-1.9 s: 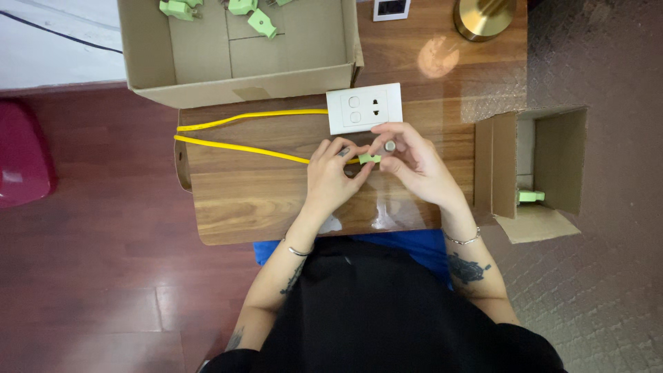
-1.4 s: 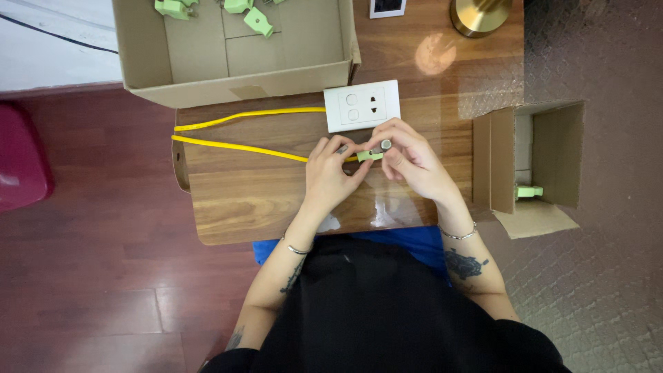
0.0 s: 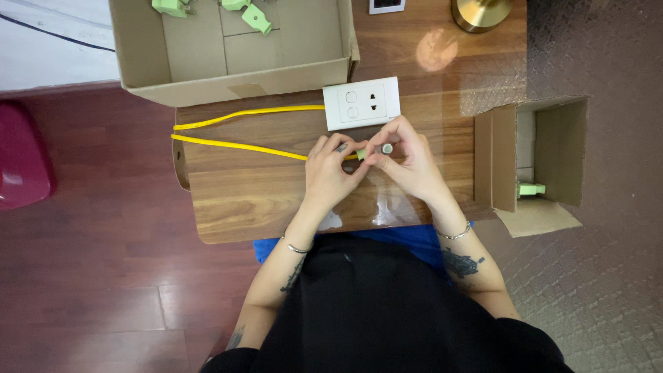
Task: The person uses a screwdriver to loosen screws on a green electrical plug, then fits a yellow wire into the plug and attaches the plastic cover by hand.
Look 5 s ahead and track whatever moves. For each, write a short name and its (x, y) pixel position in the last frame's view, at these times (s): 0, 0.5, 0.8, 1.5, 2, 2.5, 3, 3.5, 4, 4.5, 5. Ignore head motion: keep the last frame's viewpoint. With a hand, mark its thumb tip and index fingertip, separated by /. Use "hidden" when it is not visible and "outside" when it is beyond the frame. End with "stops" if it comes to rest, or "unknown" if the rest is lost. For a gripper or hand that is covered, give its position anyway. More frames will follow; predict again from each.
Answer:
clear-handled screwdriver: (384, 149) (381, 137) (391, 142) (388, 148) (381, 143) (384, 149) (379, 140) (381, 140) (381, 143) (429, 131) (432, 103)
right hand: (363, 158)/(375, 142) (392, 141)/(368, 124) (372, 150)/(379, 135) (368, 160)/(376, 137) (375, 147)/(367, 138) (362, 164)/(374, 140) (375, 144)/(366, 130) (369, 148)/(372, 130) (372, 147)/(374, 133) (421, 128)/(430, 121) (433, 116)/(437, 114)

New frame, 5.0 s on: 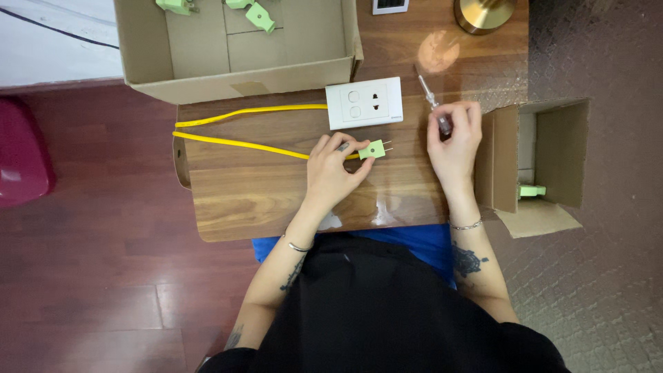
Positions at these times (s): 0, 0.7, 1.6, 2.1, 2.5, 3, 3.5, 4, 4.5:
green plug base: (372, 151) (373, 151) (372, 151) (368, 162) stops
brass plug prong: (387, 142) (388, 142) (385, 143) (384, 157) stops
brass plug prong: (388, 149) (389, 149) (387, 149) (386, 157) (385, 163) stops
left hand: (370, 161)/(367, 146) (371, 161)/(367, 146) (370, 160)/(365, 145) (366, 174)/(365, 154) (362, 174)/(365, 154) (347, 169)/(349, 165) stops
right hand: (434, 117)/(438, 115) (421, 127)/(415, 121) (393, 140)/(387, 137) (378, 161)/(379, 148) (374, 168)/(375, 153) (373, 168)/(373, 153) (372, 168)/(373, 153) (375, 164)/(376, 147) (388, 143)/(385, 135)

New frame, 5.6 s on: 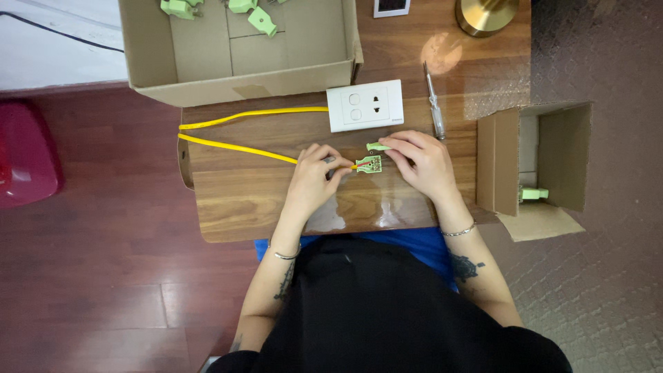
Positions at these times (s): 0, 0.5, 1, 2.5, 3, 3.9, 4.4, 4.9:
green plug cover: (378, 146) (392, 140) stops
right hand: (386, 148)/(381, 145) (400, 150)/(397, 145) (504, 343)/(510, 323) (439, 273)/(435, 250) (391, 158)/(389, 155) (396, 158)/(395, 155) (397, 154)/(395, 152) (385, 169)/(385, 166)

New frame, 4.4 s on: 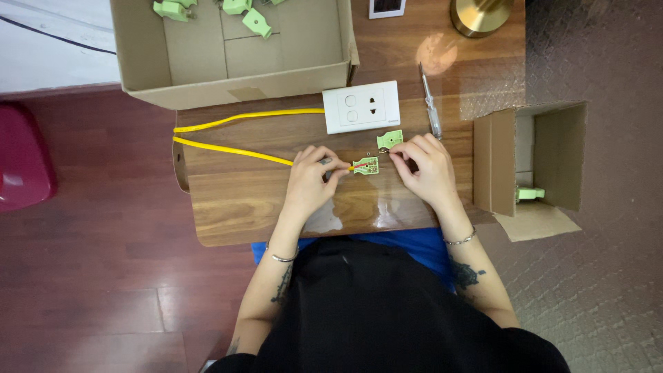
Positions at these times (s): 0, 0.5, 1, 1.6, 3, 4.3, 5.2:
left hand: (347, 170)/(346, 170) (347, 170)/(347, 169) (348, 171)/(347, 170) (347, 172)/(346, 169) (327, 175)/(344, 173) (341, 149)/(348, 147) (366, 174)/(365, 152)
right hand: (394, 156)/(392, 154) (381, 170)/(382, 167) (383, 169)/(383, 169) (394, 163)/(393, 161) (376, 172)/(376, 159) stops

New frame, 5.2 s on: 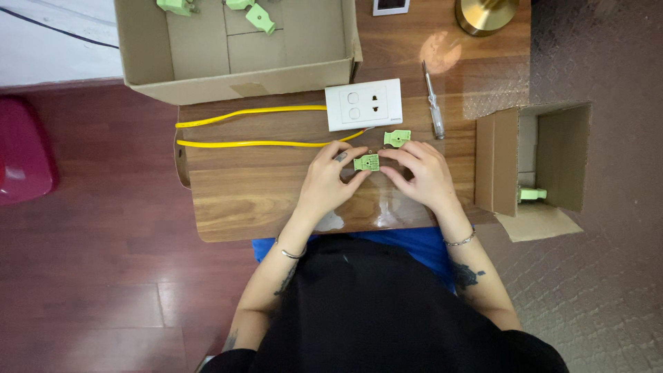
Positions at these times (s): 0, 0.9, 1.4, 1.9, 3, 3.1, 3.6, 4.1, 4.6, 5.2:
brass plug prong: hidden (389, 152) (389, 153) (389, 153) (380, 164) stops
right hand: (381, 167)/(381, 155) (399, 154)/(399, 153) (397, 156)/(396, 154) (397, 159)/(396, 156) (388, 162)/(387, 159) (394, 157)/(392, 155) (395, 154)/(391, 152) (397, 153)/(394, 151) (396, 157)/(395, 155) (387, 158)/(384, 156)

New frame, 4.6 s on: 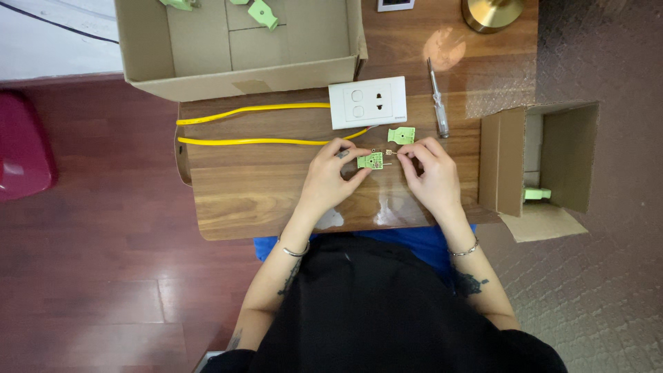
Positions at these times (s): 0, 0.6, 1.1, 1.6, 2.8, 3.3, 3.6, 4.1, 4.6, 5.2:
green plug cover: (402, 136) (402, 136) (402, 136) (401, 136) (400, 141) (401, 141) (400, 142) (391, 152) (372, 161) (371, 163)
brass plug prong: (392, 152) (381, 155) (376, 156) (385, 157) (385, 157) (385, 157) (385, 157) hidden hidden hidden
right hand: (400, 156)/(399, 154) (391, 157)/(388, 155) (382, 161)/(380, 157) (408, 147)/(408, 138) (406, 145)/(403, 130) (400, 154)/(407, 130) (402, 153)/(407, 132) (392, 163)/(393, 142) (378, 171)/(376, 152) (375, 171)/(373, 155)

